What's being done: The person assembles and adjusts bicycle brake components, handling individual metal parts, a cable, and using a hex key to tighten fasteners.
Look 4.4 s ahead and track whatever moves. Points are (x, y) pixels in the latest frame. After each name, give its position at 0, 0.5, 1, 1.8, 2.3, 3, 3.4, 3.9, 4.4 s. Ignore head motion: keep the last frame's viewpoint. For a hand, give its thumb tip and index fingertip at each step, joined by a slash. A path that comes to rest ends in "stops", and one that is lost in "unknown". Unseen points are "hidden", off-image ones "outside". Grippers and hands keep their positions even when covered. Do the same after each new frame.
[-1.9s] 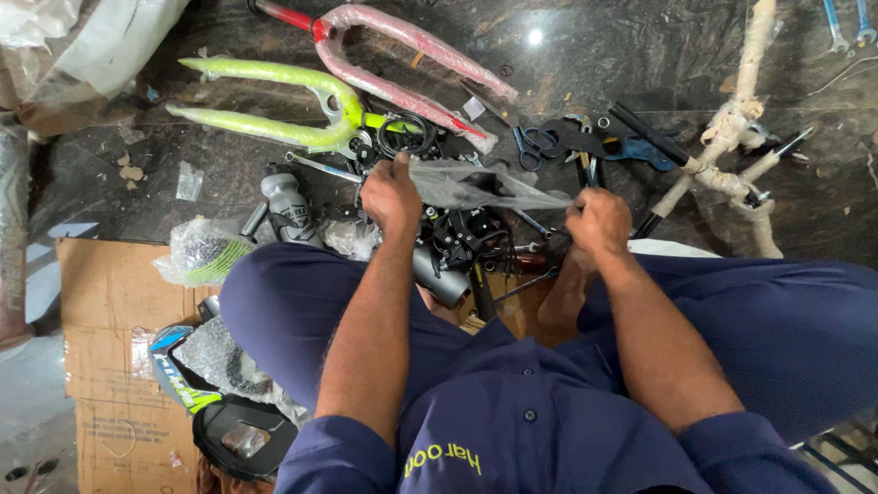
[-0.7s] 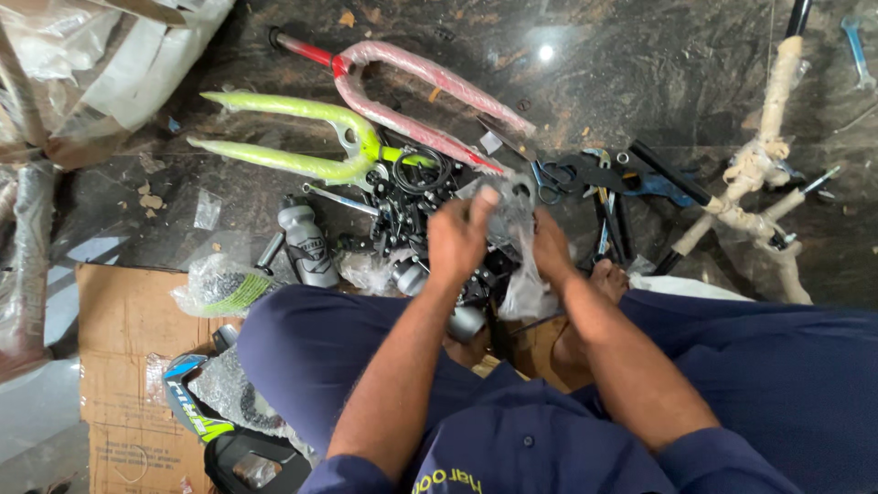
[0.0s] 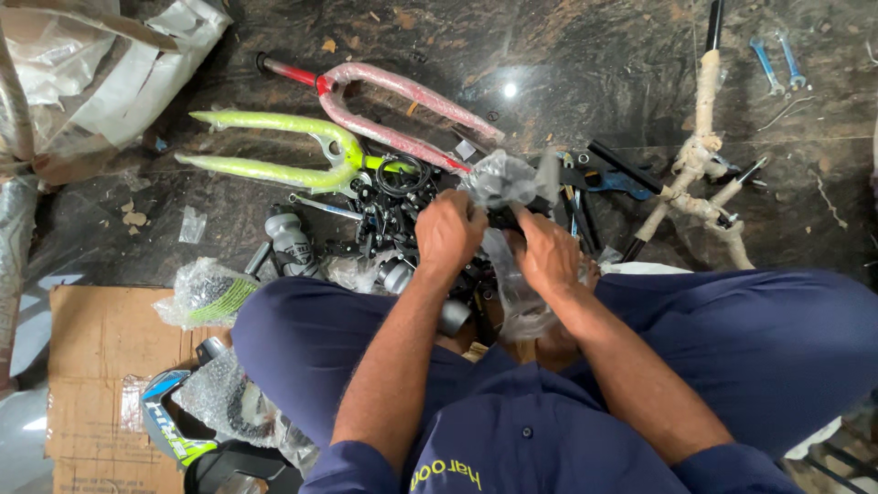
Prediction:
clear plastic bag: (510, 192) (531, 199) (504, 235) (457, 224) (452, 223) (453, 249) (477, 172) (501, 195) (547, 210)
black crankset with chainring: (508, 209) (513, 238) (617, 193) (602, 162) (561, 169) (561, 183) (511, 218) (530, 204) (530, 204)
left hand: (481, 210)/(468, 211) (480, 199)/(466, 190) (404, 181)/(404, 194) (511, 217)/(507, 205) (547, 256)/(556, 245) (520, 262)/(513, 246) (439, 178)/(449, 174) (497, 221)/(494, 192) (540, 259)/(556, 217)
right hand: (510, 237)/(515, 204) (521, 261)/(500, 233) (596, 202)/(615, 199) (592, 188)/(596, 183) (557, 196)/(569, 184) (555, 211)/(567, 196) (512, 236)/(524, 220) (545, 187)/(517, 167) (569, 188)/(561, 184)

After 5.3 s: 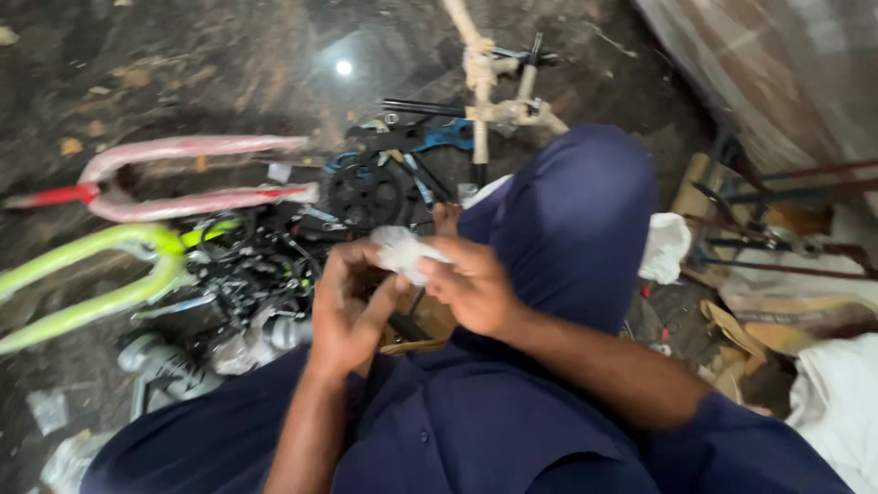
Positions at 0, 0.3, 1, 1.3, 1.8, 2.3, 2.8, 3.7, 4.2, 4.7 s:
clear plastic bag: (403, 252) (659, 260) hidden hidden hidden hidden hidden hidden hidden hidden
black crankset with chainring: (365, 195) (365, 195) (365, 195) (365, 195) (365, 195) (389, 205) (376, 216) (287, 194) (30, 300) outside
left hand: (387, 277)/(370, 253) (339, 267)/(331, 256) (211, 306)/(201, 305) (213, 287)/(205, 285) (373, 283)/(342, 272) (372, 276)/(350, 269) (372, 266)/(352, 263) (321, 237)/(331, 224) (159, 276)/(200, 264) outside
right hand: (425, 267)/(413, 250) (689, 269)/(672, 259) (539, 226)/(532, 205) (497, 233)/(494, 208) (425, 209)/(432, 161) (398, 245)/(417, 225) (412, 250)/(421, 226) (340, 240)/(337, 226) (206, 332)/(123, 298) (307, 309)/(296, 293)

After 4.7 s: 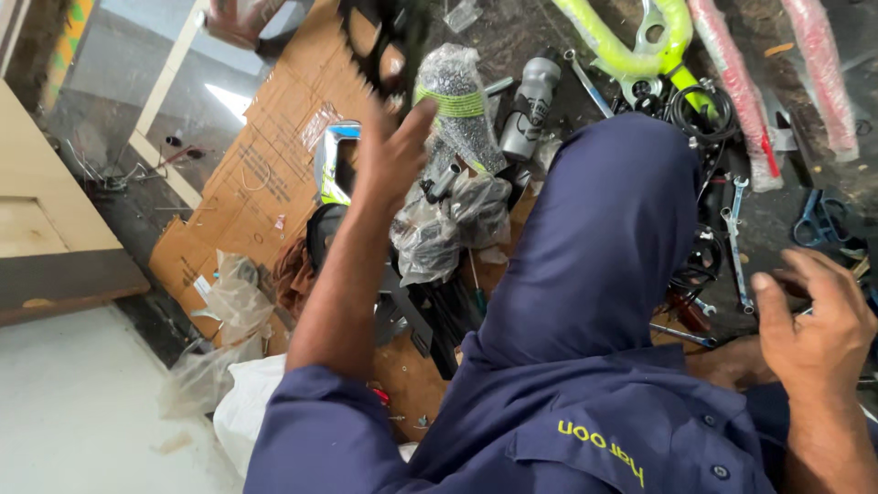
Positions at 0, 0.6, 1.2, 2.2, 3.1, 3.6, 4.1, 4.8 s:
black crankset with chainring: (387, 41) (503, 198) (497, 270) hidden hidden hidden hidden hidden
left hand: (431, 98)/(406, 80) (507, 249)/(500, 230) (492, 299)/(473, 300) (483, 316)/(472, 310) (485, 302)/(481, 298) (496, 296)/(494, 293) (446, 122)/(442, 121) (597, 321)/(610, 310)
right hand: (762, 279)/(787, 267) (747, 287)/(763, 275) (741, 315)/(755, 288) (678, 281)/(691, 278) (652, 295)/(686, 254) (712, 307)/(718, 295) (632, 275)/(630, 253) (662, 257)/(679, 244)

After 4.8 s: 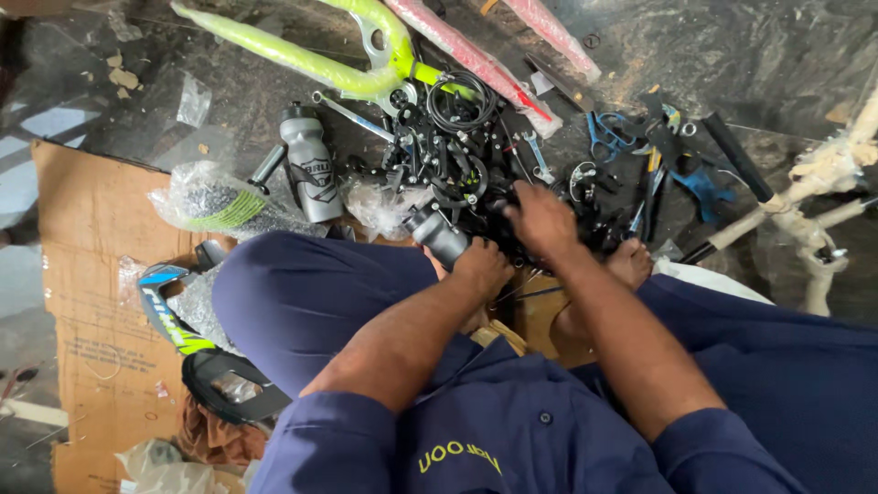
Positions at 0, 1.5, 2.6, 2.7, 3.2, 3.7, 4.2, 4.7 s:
black brake caliper: hidden hidden hidden hidden hidden hidden (520, 150) (608, 133)
left hand: (495, 289)/(503, 269) (31, 231)/outside (251, 302)/(260, 307) (155, 269)/(161, 265) (426, 14)/(419, 5) outside/(392, 0) (516, 136)/(448, 6) (600, 182)/(556, 33)
right hand: (510, 203)/(517, 183) (600, 124)/(596, 136) (559, 205)/(572, 192) (550, 204)/(561, 192) (529, 210)/(534, 199) (426, 160)/(433, 142) (522, 144)/(513, 140) (596, 182)/(606, 183)

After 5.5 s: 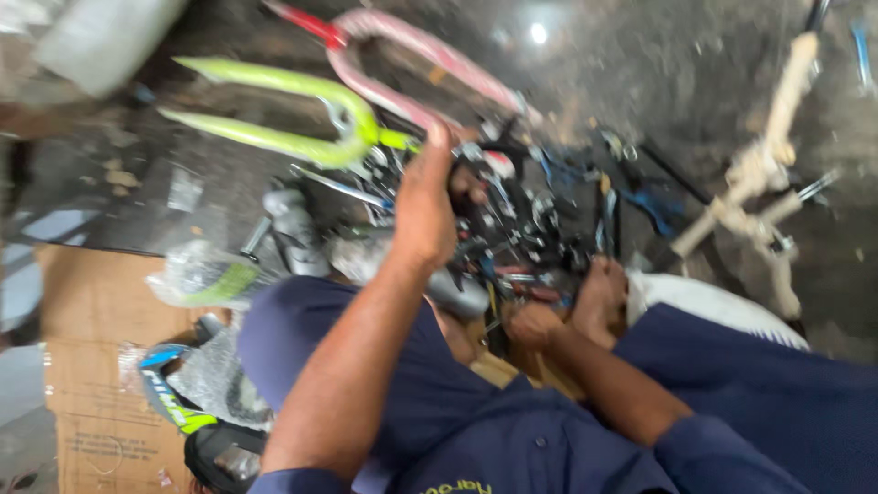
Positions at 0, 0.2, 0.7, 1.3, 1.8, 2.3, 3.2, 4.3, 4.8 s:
black brake caliper: (491, 158) (471, 156) (467, 158) (500, 175) (532, 256) (508, 221) (496, 177) (463, 162) (496, 174)
steel ring spanner: hidden hidden (547, 291) (595, 202) (579, 253) (587, 250) (523, 330) (512, 327) (512, 327)
shiny double-ended ring spanner: hidden hidden hidden hidden hidden hidden hidden (529, 219) (563, 187)
left hand: (433, 130)/(479, 137) (413, 127)/(467, 132) (409, 129)/(456, 135) (470, 144)/(493, 151) (558, 291)/(563, 209) (531, 240)/(510, 183) (493, 168)/(505, 169) (443, 145)/(480, 152) (520, 225)/(488, 148)
right hand: (513, 333)/(517, 327) (522, 335)/(528, 325) (525, 323)/(523, 307) (554, 206)/(548, 222) (553, 261)/(559, 239) (584, 234)/(569, 212) (521, 312)/(516, 304) (513, 221)/(516, 227) (539, 185)/(548, 187)

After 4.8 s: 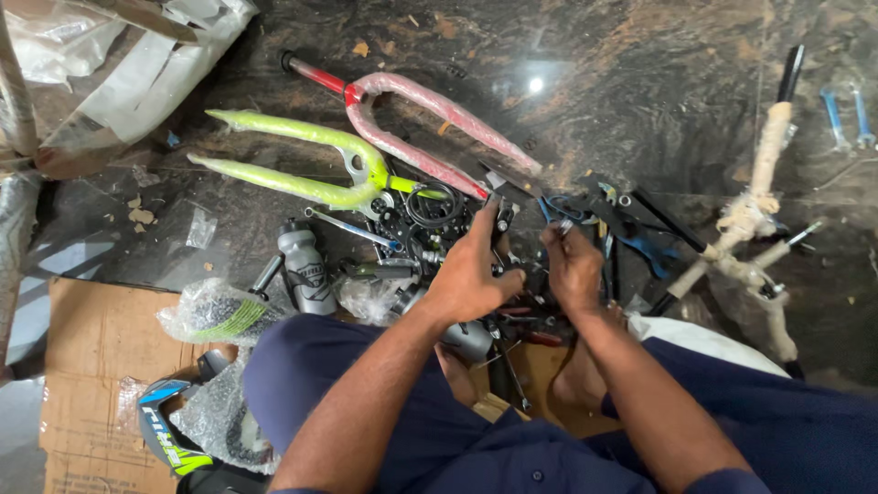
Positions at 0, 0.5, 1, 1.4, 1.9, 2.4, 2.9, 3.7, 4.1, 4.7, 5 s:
black brake caliper: (499, 226) (524, 247) (542, 288) (531, 279) (536, 283) (546, 325) (551, 320) (548, 300) (534, 295) stops
shiny double-ended ring spanner: (565, 236) (564, 277) (607, 334) (617, 309) (572, 328) (644, 337) (592, 351) (602, 310) (589, 327) (585, 327) (587, 320)
left hand: (522, 278)/(492, 201) (519, 296)/(524, 215) (532, 328)/(549, 255) (525, 303)/(535, 232) (530, 312)/(543, 236) (525, 345)/(561, 312) (553, 355)/(570, 291) (534, 270)/(558, 280) (532, 265)/(545, 261) (544, 276)/(548, 268) (549, 278)/(547, 267)
right hand: (542, 233)/(550, 234) (542, 269)/(536, 280) (602, 297)/(583, 285) (618, 325)/(603, 303) (562, 306)/(557, 331) (585, 348)/(608, 341) (573, 337)/(560, 317) (569, 304)/(582, 277) (563, 316)/(575, 311) (554, 302)/(565, 310) (540, 307)/(557, 299)

